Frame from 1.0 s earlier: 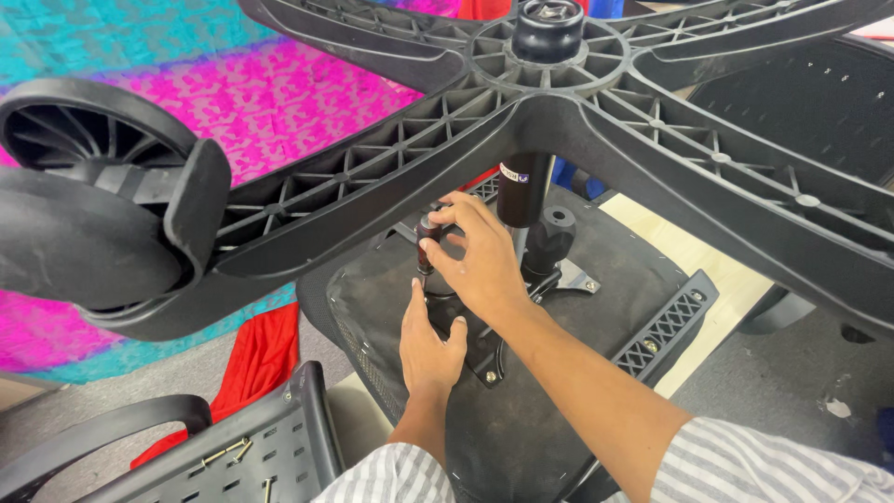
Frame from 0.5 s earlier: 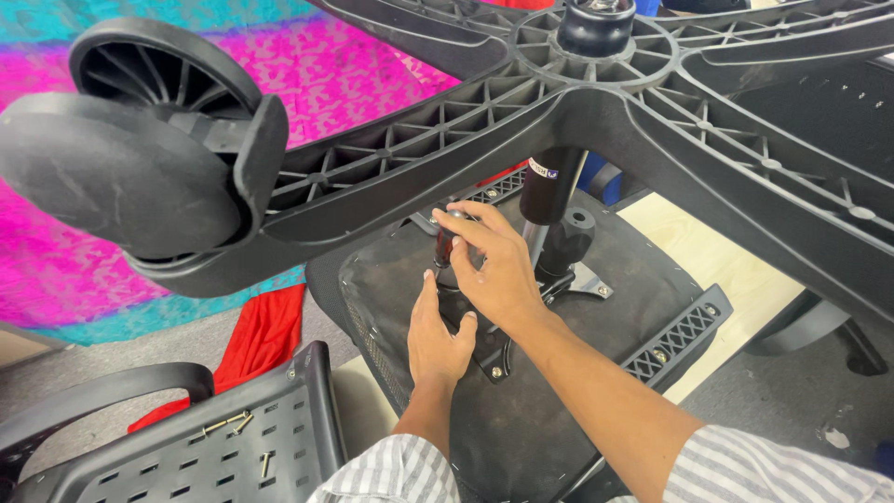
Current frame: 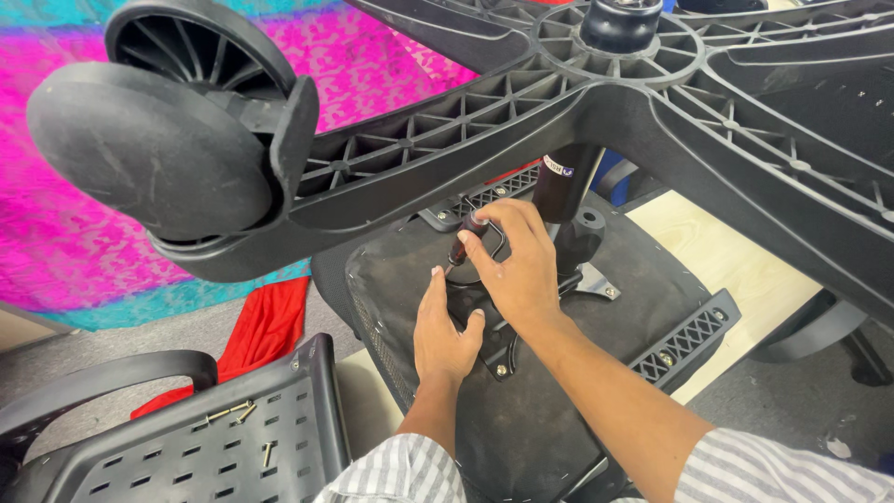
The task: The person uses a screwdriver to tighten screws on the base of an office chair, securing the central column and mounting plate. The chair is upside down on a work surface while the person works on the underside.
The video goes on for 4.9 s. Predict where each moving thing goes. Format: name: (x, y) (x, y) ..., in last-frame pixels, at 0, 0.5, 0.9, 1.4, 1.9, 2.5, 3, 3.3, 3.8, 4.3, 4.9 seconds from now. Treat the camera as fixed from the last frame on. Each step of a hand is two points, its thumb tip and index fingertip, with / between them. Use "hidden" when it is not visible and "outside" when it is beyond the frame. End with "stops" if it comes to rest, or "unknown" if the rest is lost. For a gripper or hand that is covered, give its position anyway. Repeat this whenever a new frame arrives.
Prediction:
dark red-handled screwdriver: (461, 247) (447, 248) (449, 246) (455, 253) (463, 250) (439, 253) (459, 262) (459, 265) (453, 254) (446, 237) (444, 232)
left hand: (478, 314)/(434, 268) (477, 313)/(431, 268) (477, 314)/(431, 269) (462, 289)/(437, 274) (443, 280)/(442, 275) (455, 302)/(432, 272) (491, 360)/(479, 322) (489, 368)/(485, 333) (459, 317)/(432, 299) (472, 229)/(444, 211) (469, 226)/(442, 208)
right hand: (465, 236)/(481, 215) (449, 237)/(446, 210) (438, 241)/(457, 213) (423, 242)/(480, 229) (443, 238)/(458, 221) (443, 241)/(438, 208) (466, 249)/(482, 237) (462, 252)/(485, 236) (461, 238)/(466, 220) (450, 226)/(461, 212) (442, 232)/(464, 205)

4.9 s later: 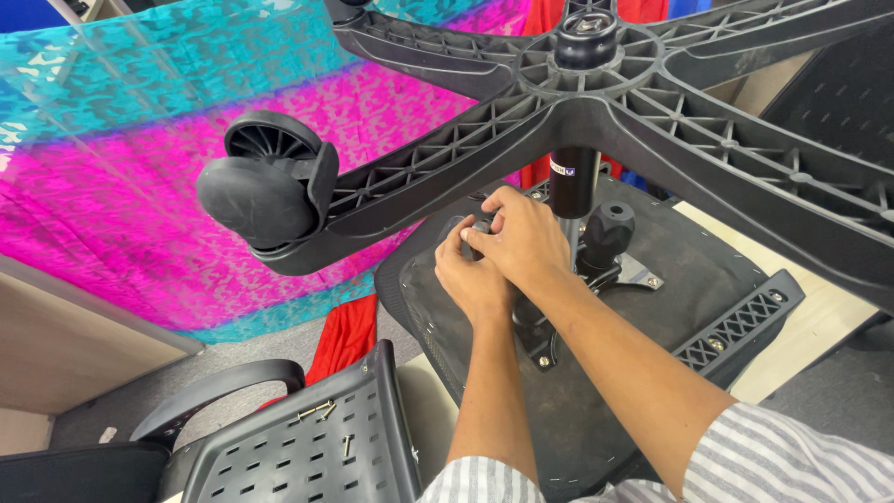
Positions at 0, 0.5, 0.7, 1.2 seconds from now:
left hand: (498, 232)/(472, 219) (478, 243)/(452, 219) (469, 241)/(455, 215) (471, 247)/(463, 225)
right hand: (474, 240)/(492, 214) (491, 253)/(471, 229) (479, 275)/(471, 246) (476, 265)/(474, 247)

